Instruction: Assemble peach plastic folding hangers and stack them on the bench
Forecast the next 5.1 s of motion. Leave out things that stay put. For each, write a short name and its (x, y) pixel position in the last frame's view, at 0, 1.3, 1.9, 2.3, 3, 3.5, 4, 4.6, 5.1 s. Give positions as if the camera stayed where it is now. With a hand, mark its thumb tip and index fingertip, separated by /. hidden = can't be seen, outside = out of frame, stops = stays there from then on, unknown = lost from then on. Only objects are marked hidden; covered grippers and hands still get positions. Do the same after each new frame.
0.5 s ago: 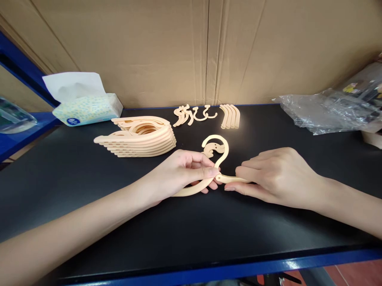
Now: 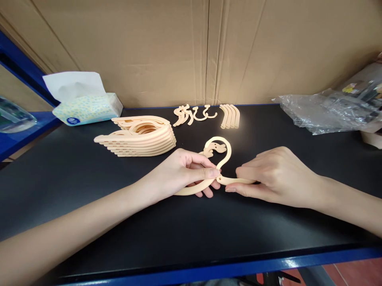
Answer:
peach plastic folding hanger with hook: (218, 177) (214, 175) (217, 170) (235, 170) (250, 156) (249, 157) (249, 156) (247, 154) (246, 153)
left hand: (221, 172)/(222, 180) (224, 183)/(204, 188) (221, 180)/(202, 184) (225, 191)/(215, 185) (216, 172)/(222, 168) (214, 171)/(222, 170) (213, 171)/(222, 167) (205, 160)/(215, 151) (204, 161)/(213, 154)
right hand: (230, 186)/(254, 187) (233, 176)/(237, 154) (233, 173)/(223, 156) (233, 167)/(233, 160) (257, 144)/(246, 148) (256, 147)/(244, 151) (253, 146)/(244, 151) (244, 153)/(239, 152) unknown

